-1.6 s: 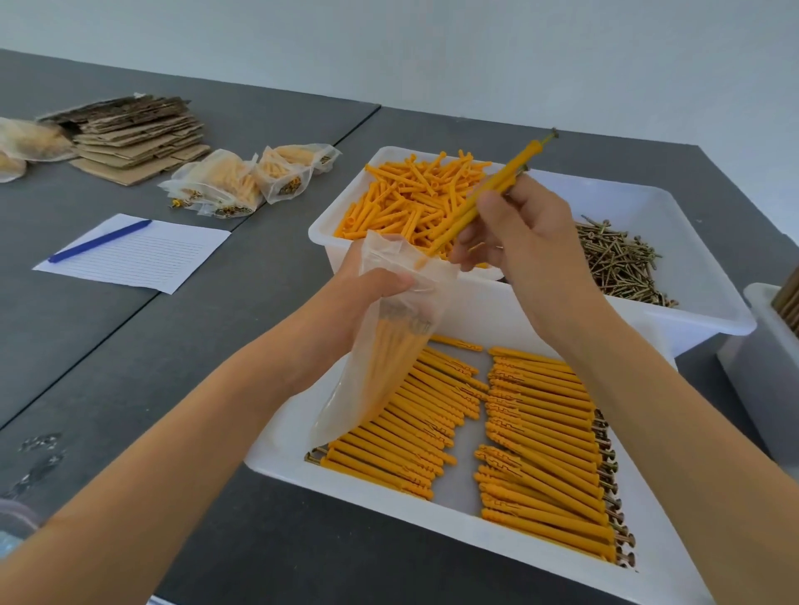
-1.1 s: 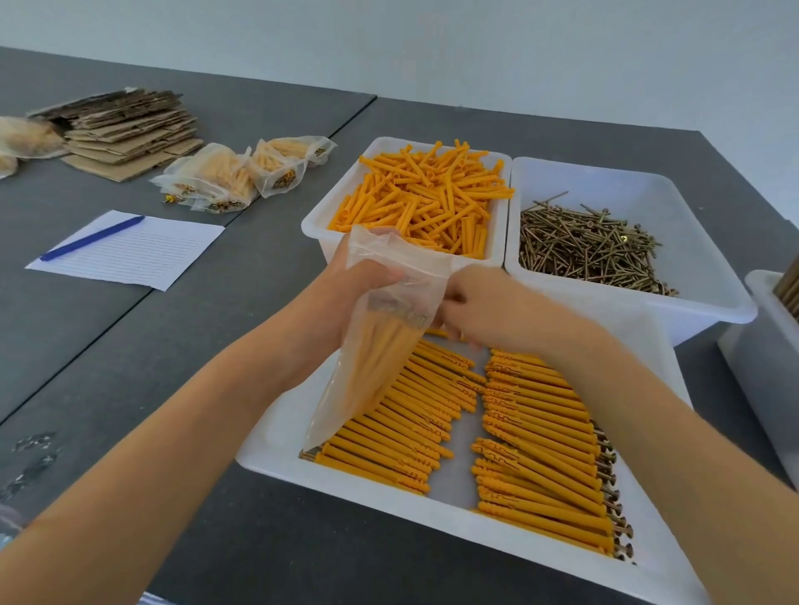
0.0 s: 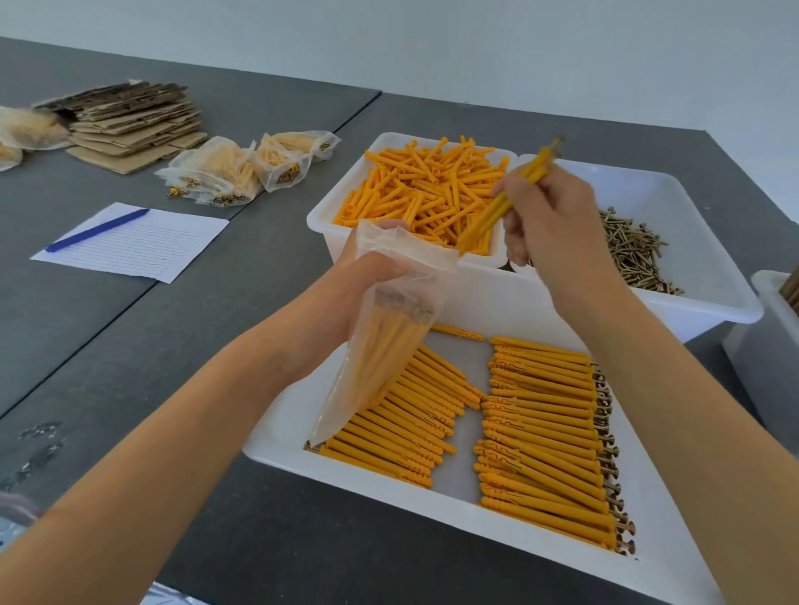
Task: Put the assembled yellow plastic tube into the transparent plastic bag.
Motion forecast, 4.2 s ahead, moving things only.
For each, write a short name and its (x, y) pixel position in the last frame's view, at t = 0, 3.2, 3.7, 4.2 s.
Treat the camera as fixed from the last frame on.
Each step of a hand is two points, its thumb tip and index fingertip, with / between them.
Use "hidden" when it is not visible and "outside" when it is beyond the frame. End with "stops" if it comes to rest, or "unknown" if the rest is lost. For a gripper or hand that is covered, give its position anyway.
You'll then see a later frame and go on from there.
small clear zip bag: (387, 324) (397, 339) stops
left hand: (402, 276)/(417, 231) (416, 288)/(417, 236) stops
right hand: (510, 181)/(492, 198) (417, 229)/(406, 289) unknown

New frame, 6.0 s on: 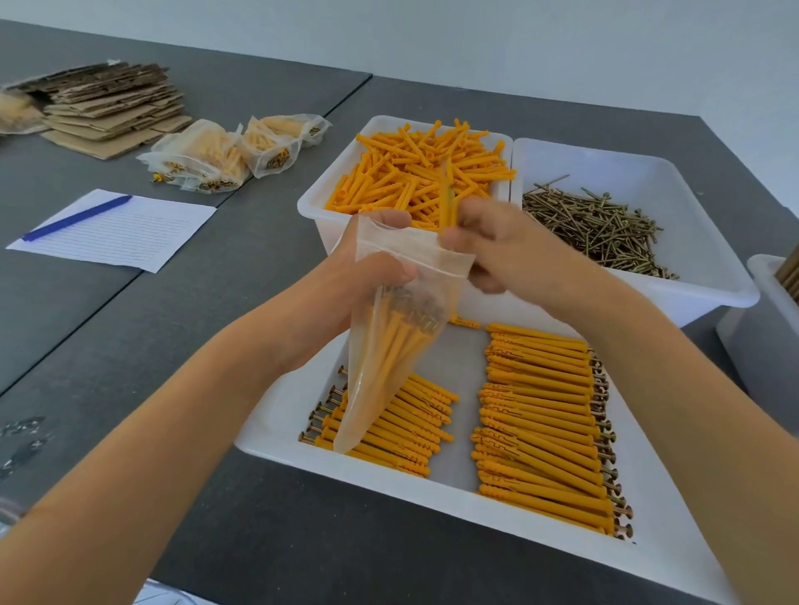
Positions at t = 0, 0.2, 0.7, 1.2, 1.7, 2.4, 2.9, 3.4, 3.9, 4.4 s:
small clear zip bag: (395, 324) (395, 324) (398, 326) (399, 328) (399, 328) (398, 330) (398, 330) (419, 346) (448, 405) (466, 433)
yellow tubes with screws: (447, 206) (512, 147) hidden hidden hidden hidden hidden hidden hidden hidden
yellow tubes with screws: hidden hidden hidden hidden (443, 380) (513, 180) hidden hidden hidden hidden
left hand: (408, 276)/(418, 216) (411, 277)/(421, 219) (419, 280)/(419, 221) (410, 272)/(414, 215) (415, 276)/(417, 220) (420, 281)/(415, 221) (407, 285)/(405, 234) (464, 381)/(447, 255) (387, 358)/(393, 337) (406, 381)/(425, 333)
right hand: (446, 236)/(448, 250) (506, 143)/(498, 161) (459, 180)/(434, 218) (426, 318)/(422, 312) (406, 357)/(416, 368) (505, 155)/(489, 175) (459, 198)/(430, 232) (477, 309)/(451, 316) (533, 370)/(544, 373) (537, 446)/(545, 435)

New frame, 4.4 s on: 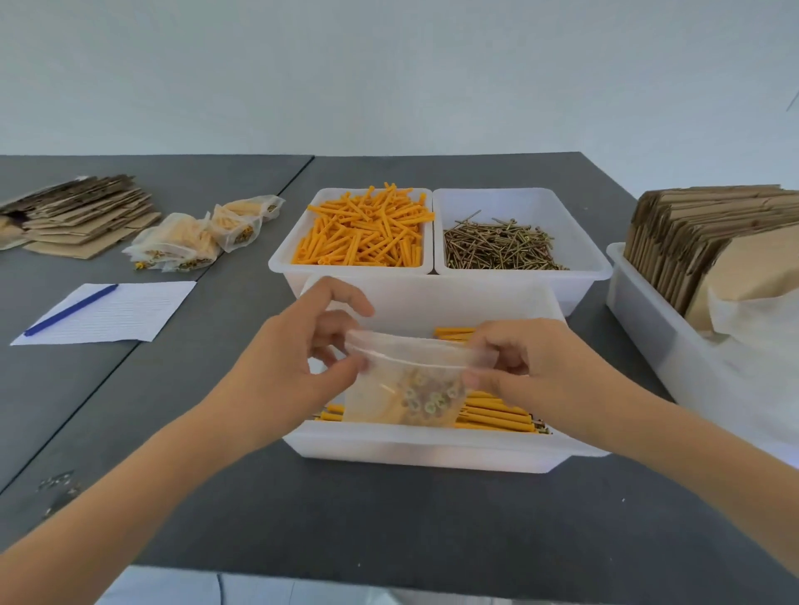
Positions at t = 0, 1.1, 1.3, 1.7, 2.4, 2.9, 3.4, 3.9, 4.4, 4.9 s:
small clear zip bag: (409, 380) (426, 370) (426, 371) (422, 369) (407, 379) (407, 378) (409, 375) (398, 353) (410, 332) (435, 309)
left hand: (365, 356)/(370, 318) (397, 312)/(395, 321) (392, 314)/(392, 325) (393, 310)/(396, 319) (398, 316)/(399, 320) (395, 316)/(395, 318) (407, 321)/(400, 323) (390, 284)/(377, 297) (403, 256)/(386, 279) (424, 231)/(414, 243)
right hand: (456, 378)/(462, 373) (486, 357)/(493, 362) (489, 357)/(496, 359) (487, 355)/(493, 363) (402, 321)/(407, 329) (403, 321)/(408, 328) (414, 326)/(414, 335) (448, 317)/(451, 326) (495, 329)/(500, 335) (515, 298)/(515, 303)

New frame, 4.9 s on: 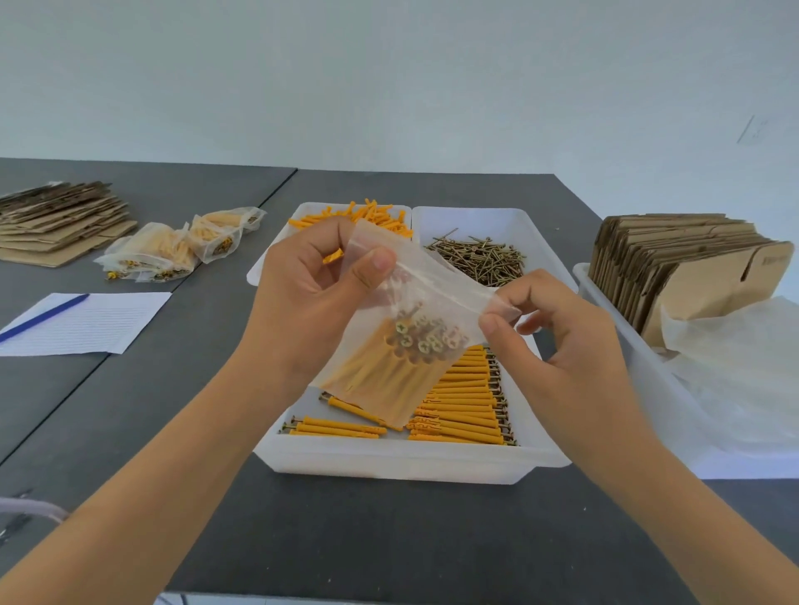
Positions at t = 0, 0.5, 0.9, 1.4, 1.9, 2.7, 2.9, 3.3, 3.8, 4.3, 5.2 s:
small clear zip bag: (406, 327) (412, 337) (420, 342) (473, 446) (460, 469) (450, 467) (443, 468) (449, 467) (461, 439) (441, 255) (456, 240)
large translucent pack of plastic bags: (739, 362) (739, 362) (739, 362) (739, 362) (739, 362) (739, 362) (739, 362) (739, 362) (739, 362) (739, 362) (749, 235)
left hand: (395, 254)/(387, 264) (397, 258)/(390, 275) (415, 268)/(412, 277) (470, 399)/(454, 392) (447, 442)/(440, 446) (447, 428)/(455, 437) (451, 426)/(465, 437) (438, 429)/(449, 442) (433, 333)/(458, 345) (499, 246)/(485, 246) (549, 245)/(552, 254)
right hand: (480, 317)/(480, 322) (484, 324)/(485, 335) (480, 324)/(475, 332) (527, 400)/(523, 414) (486, 454)/(480, 449) (470, 441)/(480, 444) (452, 437)/(468, 447) (532, 468)/(541, 472) (566, 353)/(620, 432) (746, 279)/(723, 301) outside/(783, 262)

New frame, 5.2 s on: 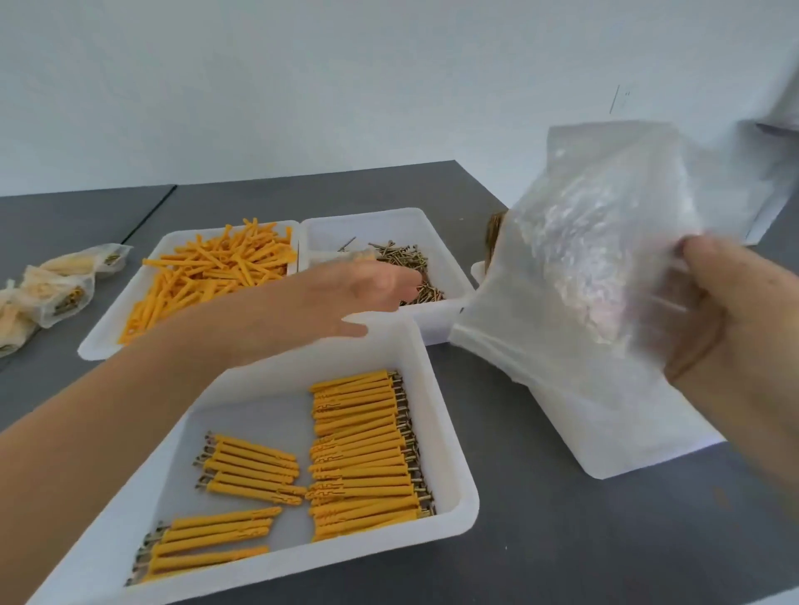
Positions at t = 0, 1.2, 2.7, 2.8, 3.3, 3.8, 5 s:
small clear zip bag: (343, 258) (330, 285) stops
small clear zip bag: hidden (234, 421) (181, 416) (167, 417) (108, 378) (136, 359) (183, 379)
large translucent pack of plastic bags: (599, 256) (586, 471) hidden hidden hidden hidden hidden
yellow tubes with screws: hidden hidden (216, 473) (216, 473) (216, 463) (229, 404) (113, 423)
left hand: (405, 281)/(425, 277) (179, 385)/(218, 418) (197, 461)/(173, 318) (189, 471)/(165, 330) (100, 353)/(158, 324) (126, 320)/(176, 307) (176, 330)/(208, 327)
right hand: (675, 242)/(639, 274) (253, 462)/(218, 436) (228, 301)/(183, 372) (250, 339)/(245, 372) (216, 459)/(229, 436) (263, 372)/(280, 385) (215, 473)/(230, 465)

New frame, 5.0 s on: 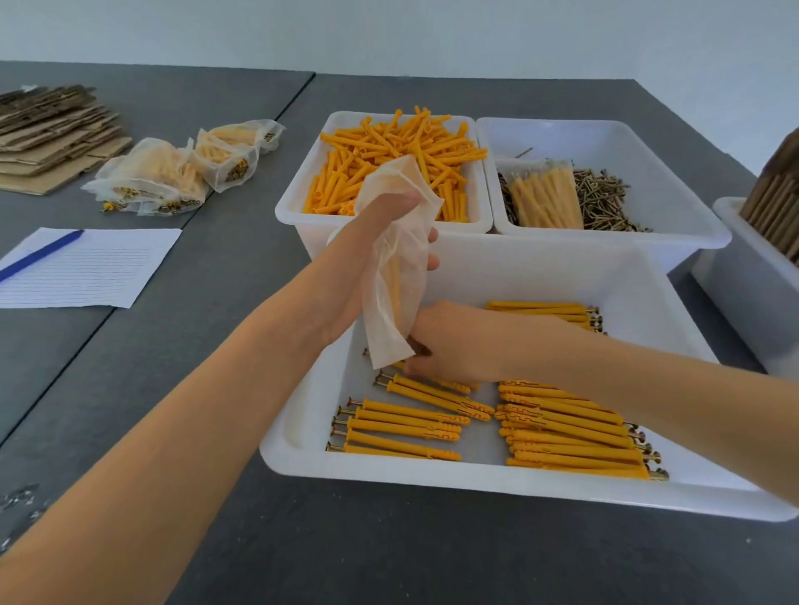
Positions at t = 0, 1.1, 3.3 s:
small clear zip bag: (397, 259) (410, 307) (408, 306)
yellow tubes with screws: (431, 378) (412, 324) hidden
left hand: (410, 200)/(426, 207) (441, 240)/(468, 233) (471, 289)/(478, 266)
right hand: (396, 365)/(413, 361) (442, 195)/(447, 244) (446, 209)/(439, 230)

